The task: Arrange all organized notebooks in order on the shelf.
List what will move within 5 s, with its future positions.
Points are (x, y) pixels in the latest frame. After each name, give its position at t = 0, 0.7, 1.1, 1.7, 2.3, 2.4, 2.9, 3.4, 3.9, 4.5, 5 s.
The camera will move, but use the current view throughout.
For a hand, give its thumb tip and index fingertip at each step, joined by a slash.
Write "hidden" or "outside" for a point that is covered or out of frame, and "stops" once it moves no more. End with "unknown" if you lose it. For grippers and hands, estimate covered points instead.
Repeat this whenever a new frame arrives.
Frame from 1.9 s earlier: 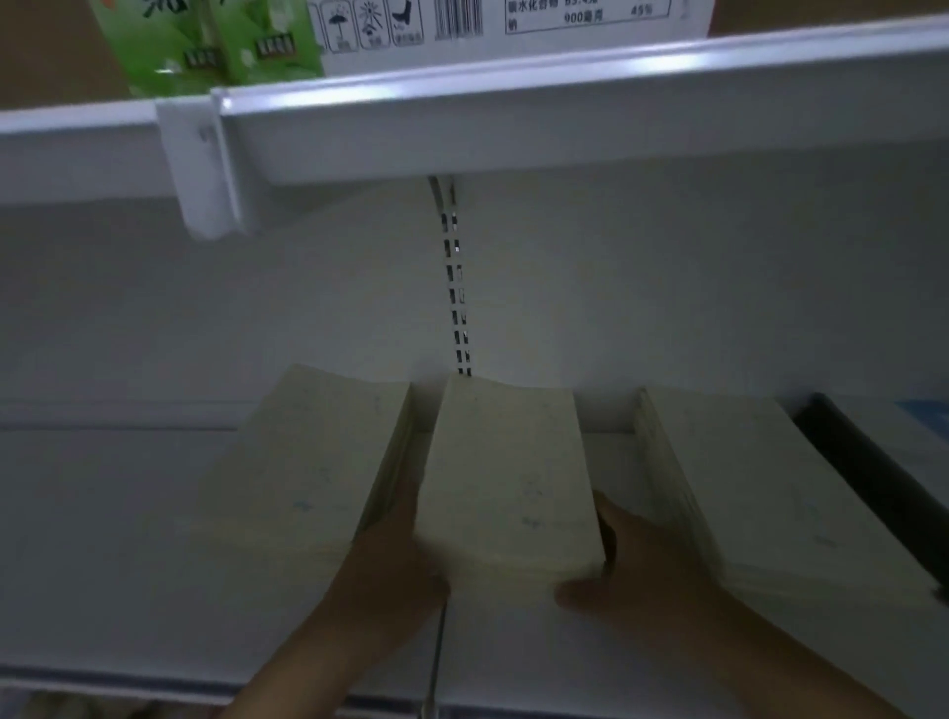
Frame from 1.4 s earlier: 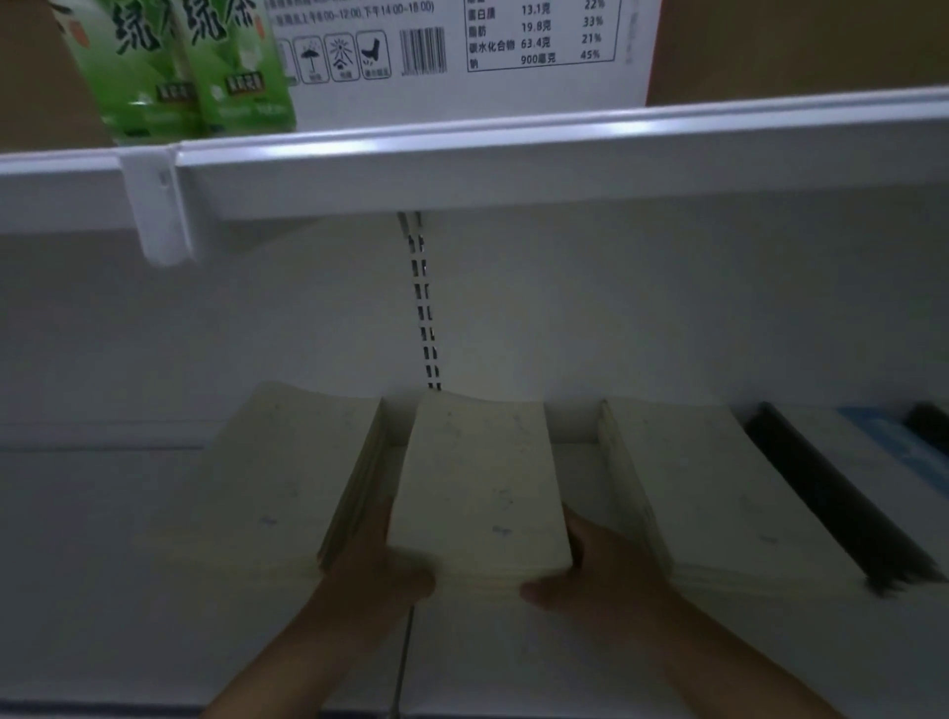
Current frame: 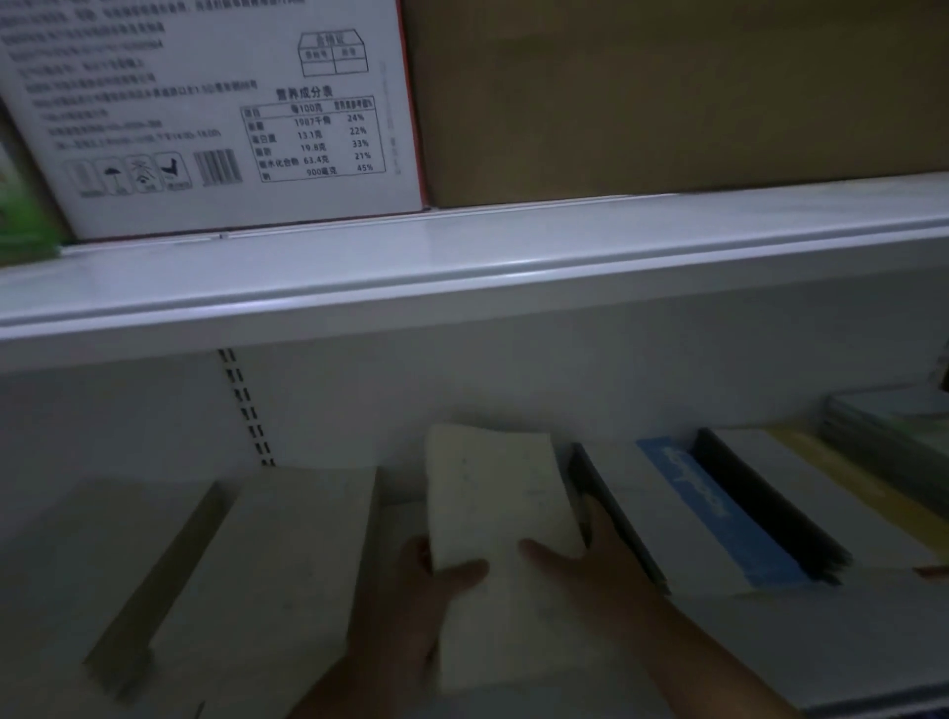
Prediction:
stack of cream notebooks: (507, 551) (496, 533) (499, 522) (487, 540) (482, 544) (482, 543) (482, 542) (478, 543) stops
stack of blue-striped notebooks: (685, 514) (685, 514) (685, 514) (685, 514) (685, 514) (685, 514) (685, 514) (685, 514) (685, 514) (645, 514) (662, 502)
left hand: (495, 566)/(475, 547) (471, 562)/(427, 482) (463, 530)/(394, 480) (483, 587)/(440, 528) (450, 643)/(405, 550) (453, 640)/(410, 548) (450, 641)/(421, 553) (461, 643)/(396, 519) (703, 567)/(654, 509) (660, 474)/(661, 491) (714, 512)/(644, 475)
right hand: (513, 533)/(577, 484) (509, 526)/(528, 488) (523, 551)/(536, 506) (490, 494)/(513, 530) (530, 539)/(520, 530) (524, 534)/(513, 523) (510, 653)/(529, 511) (526, 645)/(527, 510) (653, 527)/(667, 476) (719, 529)/(672, 474) (761, 487)/(728, 457)

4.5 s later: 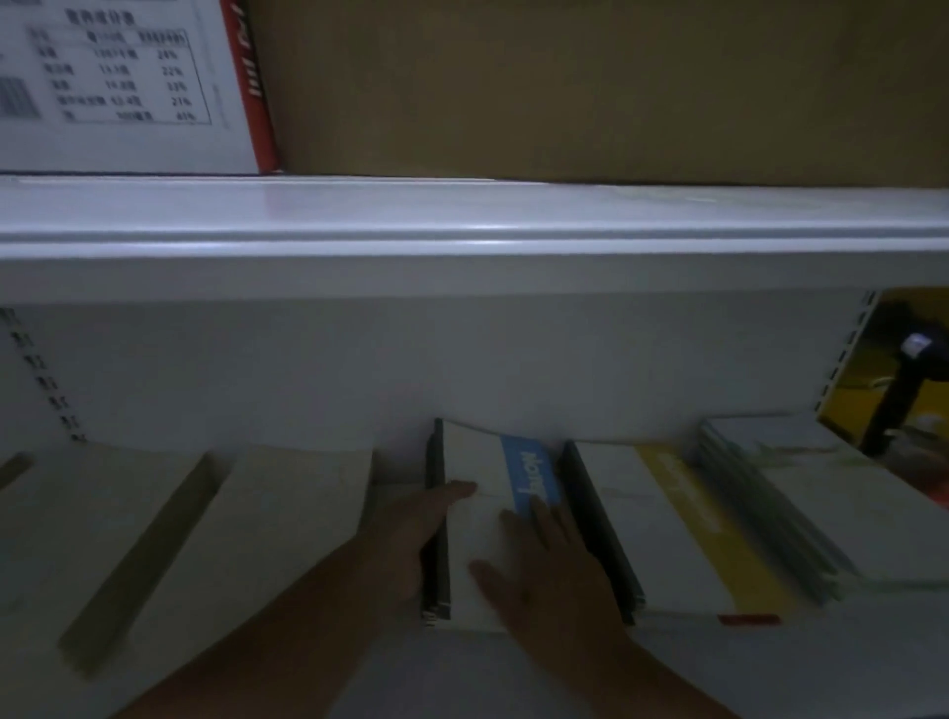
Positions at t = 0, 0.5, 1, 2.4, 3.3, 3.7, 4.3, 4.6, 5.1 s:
stack of blue-striped notebooks: (501, 526) (503, 520) (504, 538) (472, 533) (470, 537) (471, 536) (475, 537) (478, 538) (461, 534)
left hand: (481, 491)/(479, 510) (475, 547)/(429, 496) (432, 517)/(395, 484) (436, 631)/(396, 518) (430, 638)/(383, 526) (444, 559)/(430, 546) (433, 468)/(422, 480) (432, 483)/(428, 488) (422, 641)/(438, 480)
right hand: (486, 565)/(503, 491) (527, 524)/(531, 483) (536, 562)/(546, 509) (489, 485)/(487, 522) (516, 563)/(497, 520) (527, 558)/(509, 526) (506, 492)/(490, 495) (511, 499)/(497, 494) (513, 649)/(507, 501)

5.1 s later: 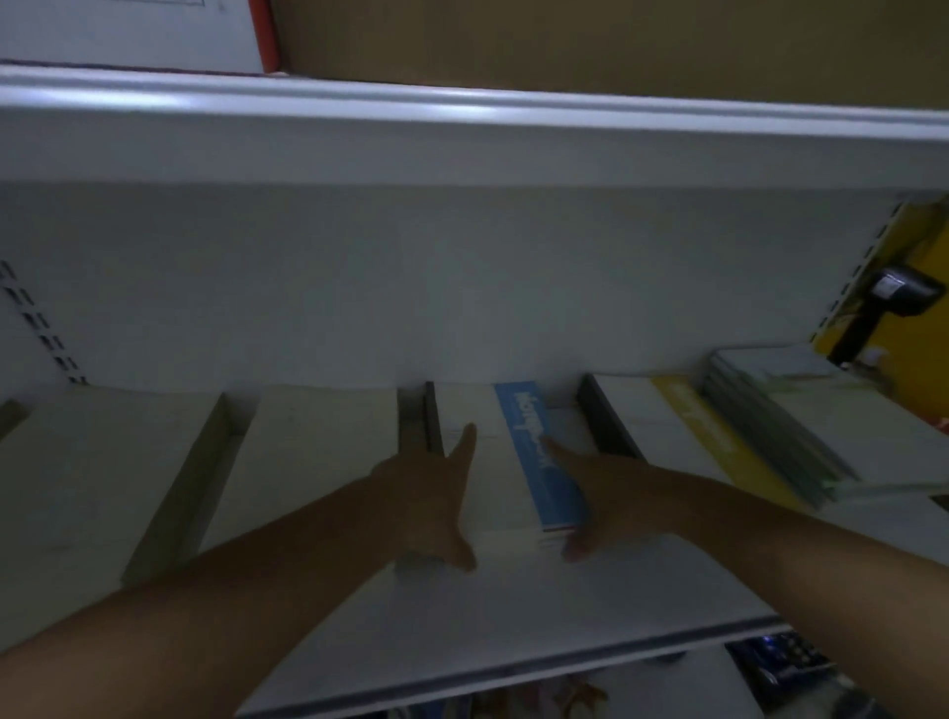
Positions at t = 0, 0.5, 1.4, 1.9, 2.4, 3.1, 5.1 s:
stack of yellow-striped notebooks: (675, 434) (675, 434) (681, 448) (695, 456) (741, 441) (791, 444) hidden
left hand: (477, 557)/(477, 412) (463, 558)/(469, 420) (680, 449)/(623, 435) (684, 443)/(642, 438) (741, 483)/(670, 417) (764, 449)/(692, 393) unknown
right hand: (557, 559)/(538, 430) (558, 552)/(541, 433) (672, 454)/(703, 409) (711, 451)/(731, 406) (726, 460)/(762, 453) (831, 454)/(789, 417) unknown

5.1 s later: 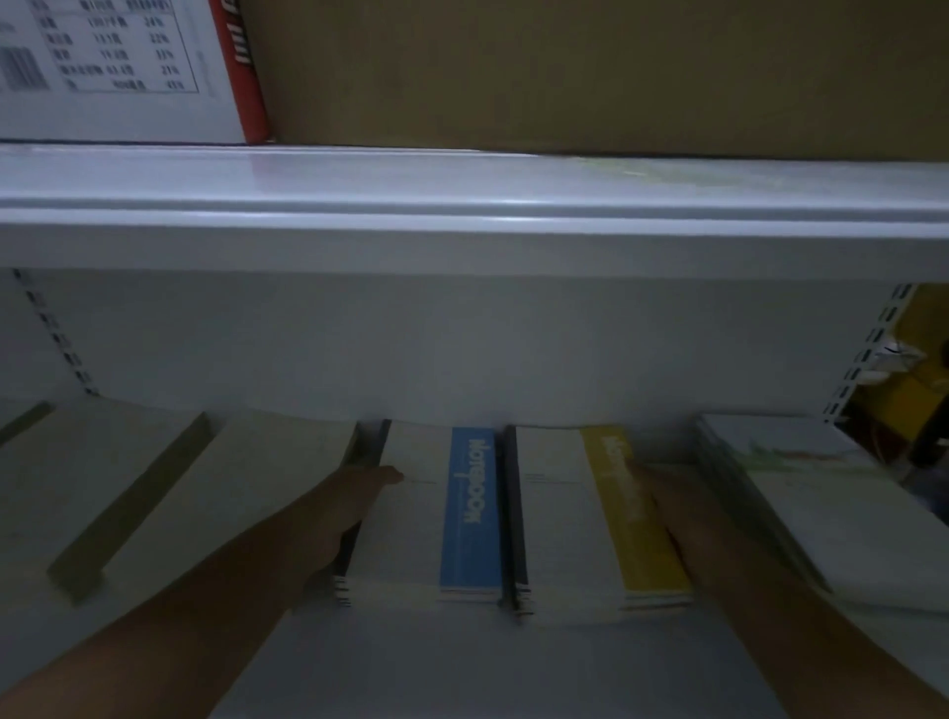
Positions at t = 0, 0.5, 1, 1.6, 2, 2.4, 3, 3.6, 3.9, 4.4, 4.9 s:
stack of landscape-cover notebooks: (830, 507) (830, 507) (830, 507) (830, 507) (830, 507) (830, 507) (830, 507) (807, 515) (795, 513) (875, 566) (925, 578)

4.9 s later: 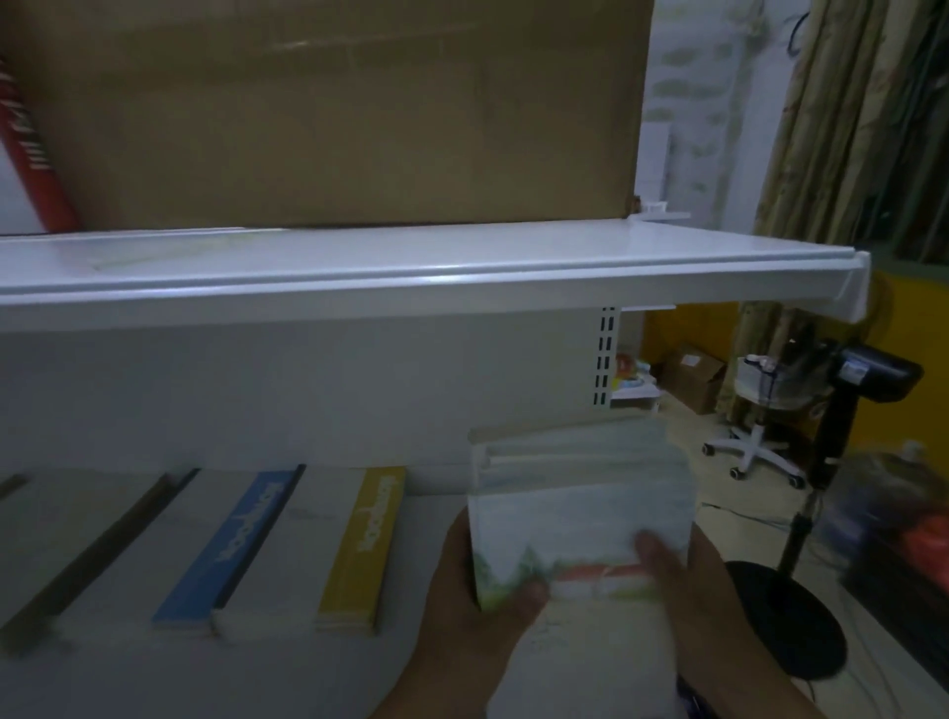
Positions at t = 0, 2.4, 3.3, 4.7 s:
stack of landscape-cover notebooks: (581, 578) (542, 523) (500, 526) (506, 530)
left hand: (584, 624)/(517, 504) (527, 509)/(498, 491) (477, 577)/(459, 535) (445, 624)/(429, 624)
right hand: (605, 532)/(611, 504) (556, 521)/(572, 523) (577, 525)/(557, 538) (558, 626)/(556, 573)

